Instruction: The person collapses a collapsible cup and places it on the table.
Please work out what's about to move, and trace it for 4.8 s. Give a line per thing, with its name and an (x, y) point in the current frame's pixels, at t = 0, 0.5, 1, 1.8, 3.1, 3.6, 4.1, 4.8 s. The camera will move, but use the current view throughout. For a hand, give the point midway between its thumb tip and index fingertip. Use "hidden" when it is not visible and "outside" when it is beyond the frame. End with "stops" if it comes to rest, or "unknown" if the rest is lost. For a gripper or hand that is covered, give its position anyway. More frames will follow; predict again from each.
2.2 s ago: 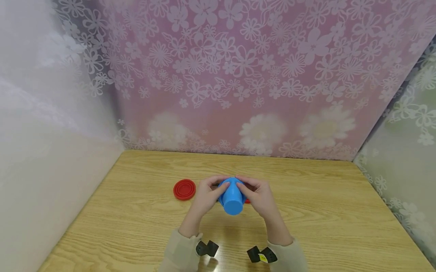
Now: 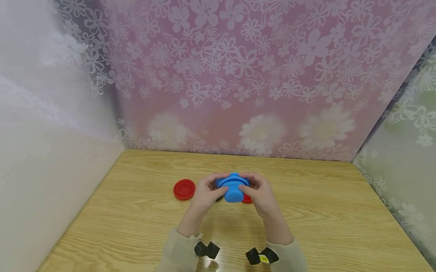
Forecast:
blue collapsible cup: (234, 187) (233, 184) (238, 181) (233, 180) (231, 177) (233, 178) (236, 183) (233, 193)
left hand: (234, 181) (232, 176) (234, 177) (229, 173) (226, 169) (225, 172) (229, 177) (232, 182)
right hand: (242, 181) (243, 176) (250, 172) (244, 174) (246, 172) (248, 174) (250, 173) (242, 180)

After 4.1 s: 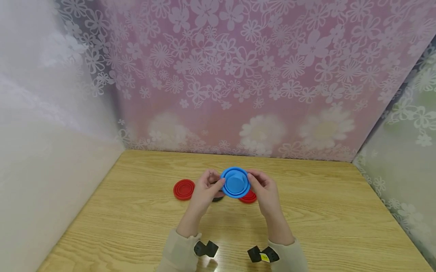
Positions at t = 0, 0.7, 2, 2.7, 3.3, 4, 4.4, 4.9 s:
blue collapsible cup: (236, 183) (233, 193) (233, 192) (237, 186) (233, 181) (234, 180) (234, 179) (247, 183)
left hand: (229, 177) (232, 182) (233, 178) (230, 181) (227, 178) (225, 177) (225, 178) (240, 181)
right hand: (250, 173) (242, 180) (242, 178) (249, 173) (251, 175) (252, 175) (252, 176) (263, 178)

